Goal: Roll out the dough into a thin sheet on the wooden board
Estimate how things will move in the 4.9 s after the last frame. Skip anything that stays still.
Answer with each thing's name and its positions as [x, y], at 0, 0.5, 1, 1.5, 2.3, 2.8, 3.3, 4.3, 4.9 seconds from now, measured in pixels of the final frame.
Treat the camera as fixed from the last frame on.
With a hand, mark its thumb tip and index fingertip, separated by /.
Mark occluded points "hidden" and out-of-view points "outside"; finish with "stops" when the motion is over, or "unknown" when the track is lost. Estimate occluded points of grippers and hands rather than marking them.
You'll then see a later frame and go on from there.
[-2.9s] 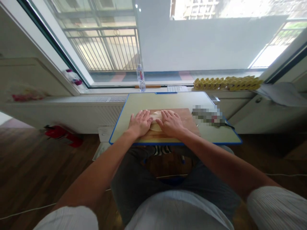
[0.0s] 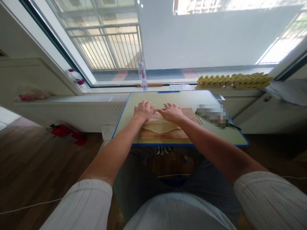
wooden rolling pin: [157, 121] [159, 133] [156, 119] [159, 129] [174, 120] [174, 115] [175, 120] [174, 118] [172, 117]
left hand: [154, 105]/[151, 104] [155, 126]/[154, 118] [154, 106]/[152, 104] [156, 123]/[155, 115] [172, 121]/[169, 118] [173, 107]/[170, 106] [172, 112]/[169, 108] [174, 114]/[170, 110] [171, 110]/[169, 105]
right hand: [158, 109]/[163, 104] [161, 129]/[167, 119] [158, 109]/[163, 103] [160, 124]/[167, 114] [177, 116]/[180, 115] [177, 109]/[178, 104] [180, 116]/[182, 111] [177, 112]/[179, 107] [173, 107]/[176, 103]

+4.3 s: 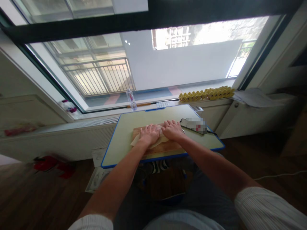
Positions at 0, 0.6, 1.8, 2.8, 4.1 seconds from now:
left hand: [159, 129]/[157, 125] [157, 126]/[156, 122] [159, 124]/[157, 120] [157, 120]/[155, 117] [156, 119]/[154, 117]

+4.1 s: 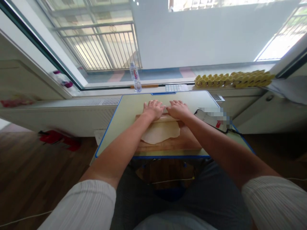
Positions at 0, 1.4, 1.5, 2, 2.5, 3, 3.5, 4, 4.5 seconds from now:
wooden rolling pin: [165, 118] [150, 135] [147, 135] [142, 127] [142, 135] [143, 122] [144, 123] [143, 138] [144, 125]
left hand: [165, 106]/[162, 103] [141, 140]/[143, 133] [138, 140]/[140, 134] [136, 119]/[136, 113] [136, 129]/[136, 120] [138, 112]/[137, 109] [138, 115]/[138, 110] [135, 142]/[137, 130] [140, 117]/[140, 111]
right hand: [168, 107]/[169, 103] [154, 138]/[154, 133] [150, 138]/[151, 132] [143, 117]/[148, 109] [145, 128]/[151, 117] [142, 110]/[148, 107] [143, 114]/[149, 109] [144, 143]/[151, 128] [144, 119]/[149, 116]

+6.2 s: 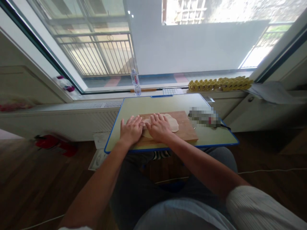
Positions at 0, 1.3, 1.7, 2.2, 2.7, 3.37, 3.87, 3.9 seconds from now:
wooden rolling pin: [145, 127] [146, 120] [153, 125] [166, 119] stops
left hand: [143, 122]/[143, 117] [141, 119]/[139, 116] [146, 128]/[145, 129] [160, 113]/[159, 113] [161, 117]/[160, 113] [162, 114]/[158, 111] [160, 116]/[159, 114] [160, 118]/[159, 115]
right hand: [147, 123]/[151, 115] [146, 115]/[149, 108] [156, 128]/[155, 124] [170, 114]/[168, 113] [168, 117]/[171, 111] [165, 114]/[168, 110] [169, 115]/[170, 111] [170, 117]/[170, 112]

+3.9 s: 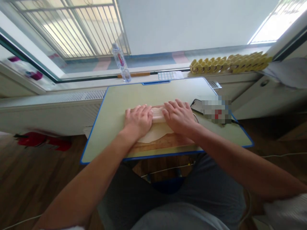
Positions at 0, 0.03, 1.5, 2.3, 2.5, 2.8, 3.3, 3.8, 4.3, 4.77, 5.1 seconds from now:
wooden rolling pin: [158, 118] [159, 119] [154, 109] [153, 110] [156, 115] [151, 127] [154, 100] [133, 107] stops
sheet of dough: [155, 128] [155, 128] [155, 128] [155, 128] [155, 128] [155, 128] [150, 125] [154, 122] [163, 113] [175, 102] [185, 96]
left hand: [152, 112]/[151, 108] [152, 116]/[151, 110] [150, 99]/[147, 96] [150, 101]/[149, 98] [154, 120]/[150, 110] [142, 140]/[138, 124] [125, 132]/[123, 133] [134, 118]/[132, 120] [147, 103]/[145, 95] [166, 108]/[166, 98] [170, 96]/[164, 95]
right hand: [164, 110]/[165, 103] [165, 114]/[166, 106] [155, 96]/[159, 93] [151, 101]/[156, 101] [158, 122]/[160, 109] [164, 128]/[162, 123] [161, 100]/[159, 98] [137, 136]/[140, 120] [156, 97]/[157, 104] [173, 84]/[171, 85] [199, 69]/[194, 69]

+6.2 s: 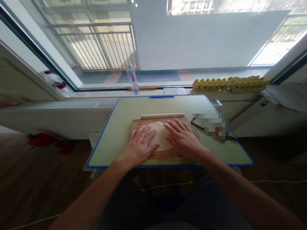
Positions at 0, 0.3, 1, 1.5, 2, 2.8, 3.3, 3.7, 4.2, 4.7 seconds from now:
wooden rolling pin: [163, 116] [163, 116] [159, 114] [163, 114] [165, 114] [170, 126] [171, 131] [168, 121] [168, 123] [170, 127]
left hand: [157, 143]/[155, 130] [149, 144]/[148, 130] [153, 125]/[152, 114] [155, 115]/[154, 116] [157, 115]/[153, 116] [165, 122]/[162, 117] [166, 131]/[162, 121] [164, 114]/[162, 110] [164, 116]/[162, 112] [165, 123]/[163, 116]
right hand: [168, 136]/[165, 124] [169, 140]/[168, 127] [169, 115]/[169, 113] [169, 115]/[170, 115] [172, 115]/[170, 113] [178, 122]/[179, 116] [179, 130]/[182, 121] [174, 113]/[176, 109] [174, 116]/[176, 112] [176, 125]/[180, 117]

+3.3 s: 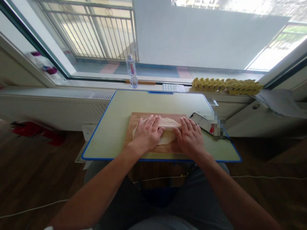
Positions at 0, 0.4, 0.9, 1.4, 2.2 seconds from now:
wooden rolling pin: [168, 127] [166, 117] [166, 120] stops
left hand: [164, 127]/[160, 117] [162, 110]/[160, 106] [162, 113]/[160, 108] [163, 119]/[161, 112] [165, 112]/[162, 107]
right hand: [176, 127]/[180, 118] [172, 110]/[175, 106] [172, 113]/[175, 109] [174, 122]/[178, 114] [173, 111]/[175, 105]

